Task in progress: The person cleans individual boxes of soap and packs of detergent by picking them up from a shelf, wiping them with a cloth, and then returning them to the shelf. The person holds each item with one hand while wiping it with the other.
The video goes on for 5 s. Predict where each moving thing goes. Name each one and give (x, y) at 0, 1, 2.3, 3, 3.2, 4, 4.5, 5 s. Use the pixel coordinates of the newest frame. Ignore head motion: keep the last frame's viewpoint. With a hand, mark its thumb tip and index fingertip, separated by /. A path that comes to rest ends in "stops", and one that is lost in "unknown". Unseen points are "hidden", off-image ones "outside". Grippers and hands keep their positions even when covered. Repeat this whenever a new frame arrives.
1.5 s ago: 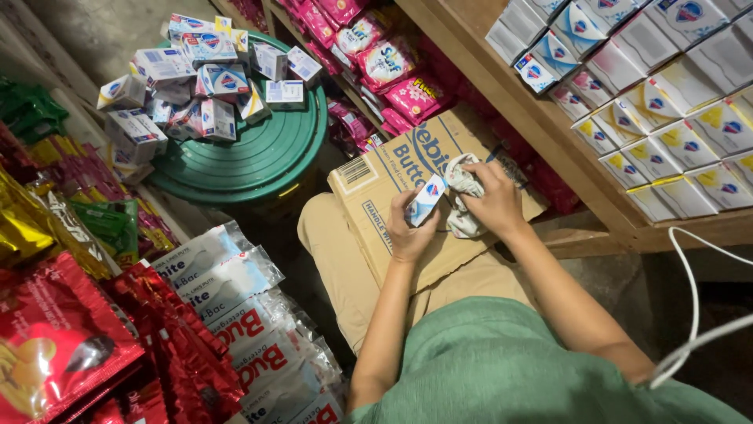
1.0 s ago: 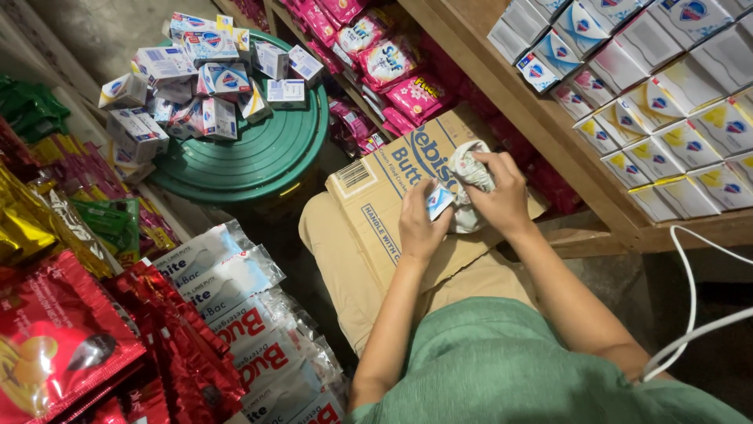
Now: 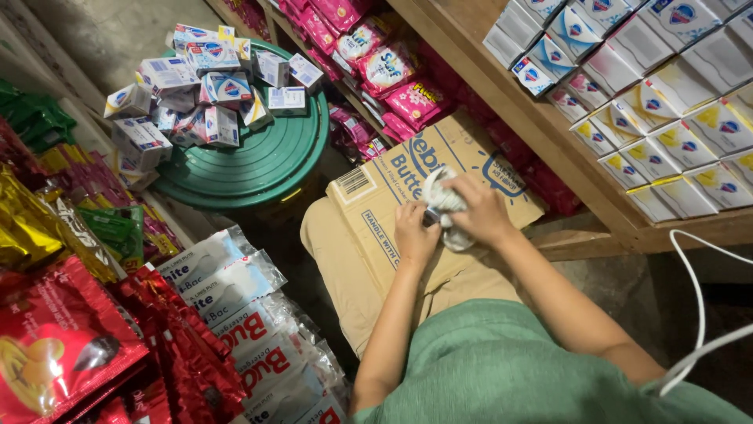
white crumpled cloth: (444, 201) (474, 183) (458, 196) (465, 229) stops
white and blue soap box: (431, 217) (447, 199) (440, 205) (422, 185) (439, 188) hidden hidden hidden
left hand: (434, 222)/(429, 205) (438, 220)/(434, 198) (442, 219)/(434, 197) (423, 196)/(412, 191) (421, 194)/(422, 183) (423, 202)/(423, 193) stops
right hand: (450, 209)/(444, 185) (479, 193)/(479, 166) (458, 202)/(460, 176) (466, 223)/(463, 194) (468, 204)/(465, 169) outside outside outside

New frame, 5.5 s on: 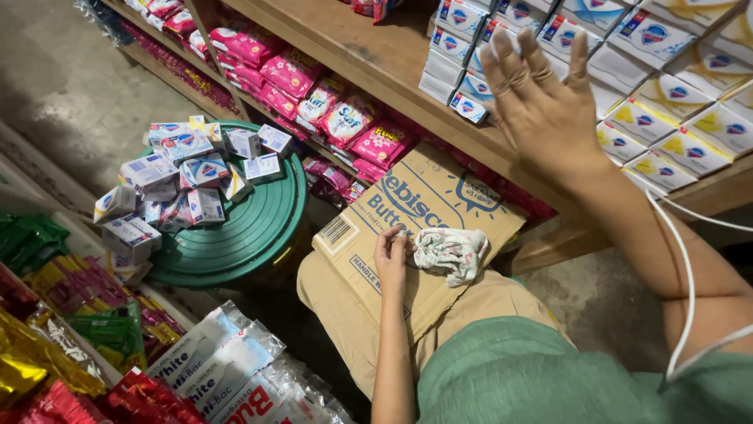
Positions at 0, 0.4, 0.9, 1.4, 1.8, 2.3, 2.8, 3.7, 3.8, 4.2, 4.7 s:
white crumpled cloth: (451, 253) (451, 253) (451, 253) (451, 253) (451, 253) (451, 253) (451, 253) (451, 253) (451, 253) (434, 260) (439, 219)
white and pink soap box: (206, 205) (206, 205) (206, 205) (206, 205) (206, 205) (206, 205) (192, 206) (223, 199) (252, 201) (349, 225) (393, 231)
left hand: (400, 234)/(401, 228) (400, 235)/(400, 228) (395, 233)/(399, 227) (396, 234)/(400, 227) (355, 226)/(358, 223) (256, 199)/(239, 212) (205, 206)/(188, 216) (232, 215)/(238, 216) (258, 226)/(261, 220) (350, 240)/(339, 230) (389, 245)/(381, 216)
right hand: (495, 101)/(493, 50) (468, 122)/(453, 80) (456, 128)/(445, 90) (459, 142)/(445, 104) (453, 155)/(434, 131) (452, 165)/(432, 155) (458, 162)/(428, 157) (456, 164)/(427, 159) (456, 167)/(427, 161) (427, 266)/(412, 240) (437, 217)/(426, 199)

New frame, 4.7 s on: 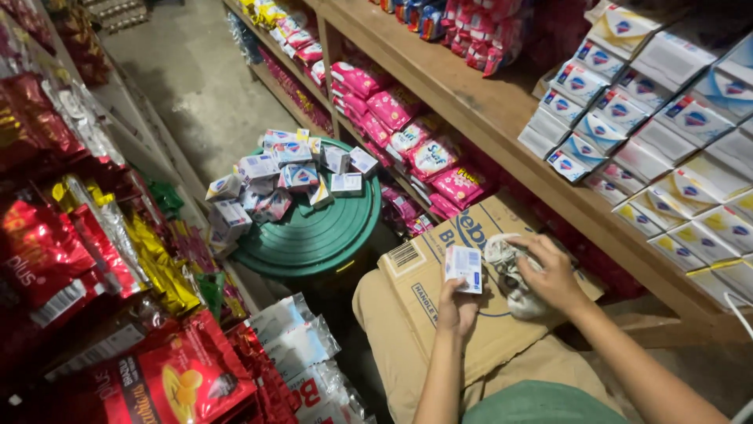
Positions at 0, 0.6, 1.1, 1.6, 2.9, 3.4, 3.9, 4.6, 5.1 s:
white crumpled cloth: (511, 269) (457, 286) (459, 287) (470, 273) (461, 285) (451, 292) (500, 250) (477, 273) (470, 278)
white and pink soap box: (464, 269) (461, 262) (458, 260) (456, 265) (457, 268) (456, 267) (474, 277) (472, 297) (467, 296)
left hand: (460, 281)/(454, 251) (442, 274)/(458, 262) (443, 276)/(458, 262) (452, 276)/(452, 260) (438, 274)/(463, 263) (433, 276)/(455, 261) (459, 283)/(468, 259) stops
right hand: (516, 264)/(507, 244) (451, 298)/(455, 273) (451, 308)/(455, 264) (466, 285)/(468, 255) (465, 299)/(457, 283) (459, 305)/(447, 289) (501, 255)/(499, 234) (485, 286)/(478, 270) (480, 290)/(472, 274)

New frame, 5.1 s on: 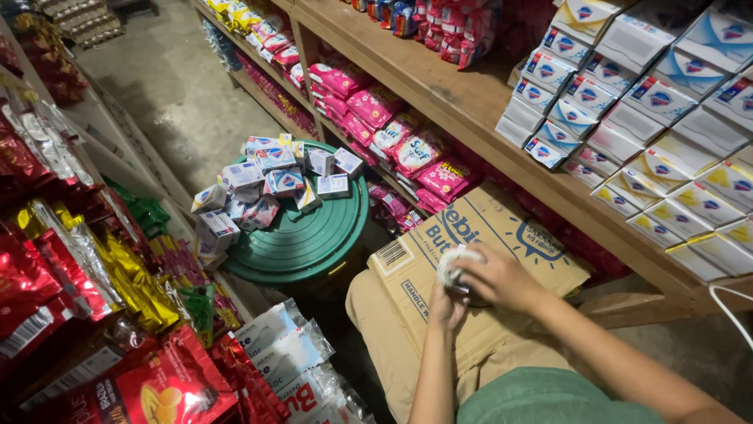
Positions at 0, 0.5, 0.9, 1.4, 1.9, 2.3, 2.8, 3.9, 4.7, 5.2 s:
white crumpled cloth: (458, 266) (498, 219) (465, 239) (459, 271) (461, 259) (453, 286) (472, 249) (470, 256) (504, 236) (465, 267)
white and pink soap box: (456, 284) (464, 274) (467, 279) (461, 287) (463, 284) (458, 264) (477, 281) (473, 282) (476, 268) (466, 282)
left hand: (447, 266)/(454, 250) (460, 277)/(463, 255) (454, 272)/(460, 251) (425, 265)/(454, 250) (425, 264)/(456, 248) (426, 265)/(455, 251) (487, 287)/(472, 261) (485, 286)/(478, 271) (487, 280)/(473, 257) (483, 279)/(434, 251)
right hand: (464, 277)/(455, 263) (498, 232)/(493, 212) (472, 256)/(462, 236) (464, 284)/(454, 269) (468, 278)/(457, 261) (464, 299)/(451, 285) (485, 259)/(479, 237) (472, 268)/(467, 248) (501, 237)/(503, 216) (468, 281)/(464, 261)

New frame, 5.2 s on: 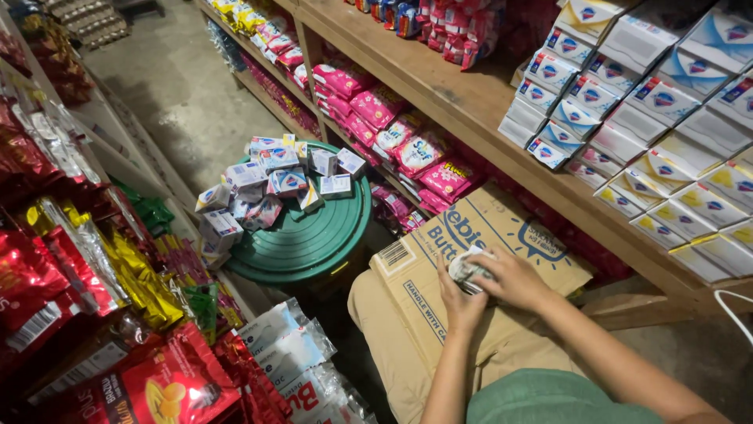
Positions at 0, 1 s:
left hand: (487, 280)/(438, 252) (479, 280)/(454, 258)
right hand: (472, 283)/(468, 263) (484, 263)/(474, 248)

